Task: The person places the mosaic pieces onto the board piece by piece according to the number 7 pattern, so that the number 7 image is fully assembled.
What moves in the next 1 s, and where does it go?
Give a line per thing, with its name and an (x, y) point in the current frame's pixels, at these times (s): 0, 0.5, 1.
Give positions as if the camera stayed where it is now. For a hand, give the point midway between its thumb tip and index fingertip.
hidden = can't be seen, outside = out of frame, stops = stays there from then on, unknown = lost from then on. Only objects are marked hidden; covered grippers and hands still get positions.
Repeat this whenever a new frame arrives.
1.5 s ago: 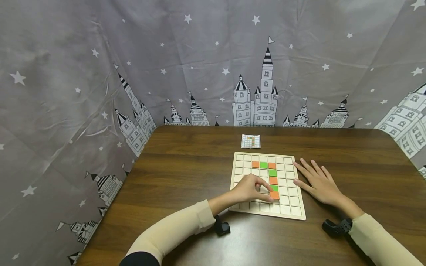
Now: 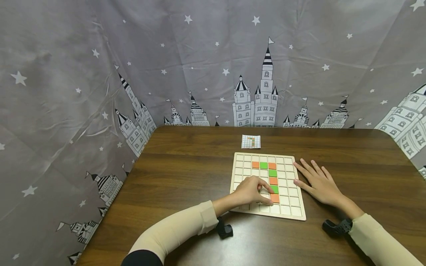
left hand: (265, 198) (262, 189) unknown

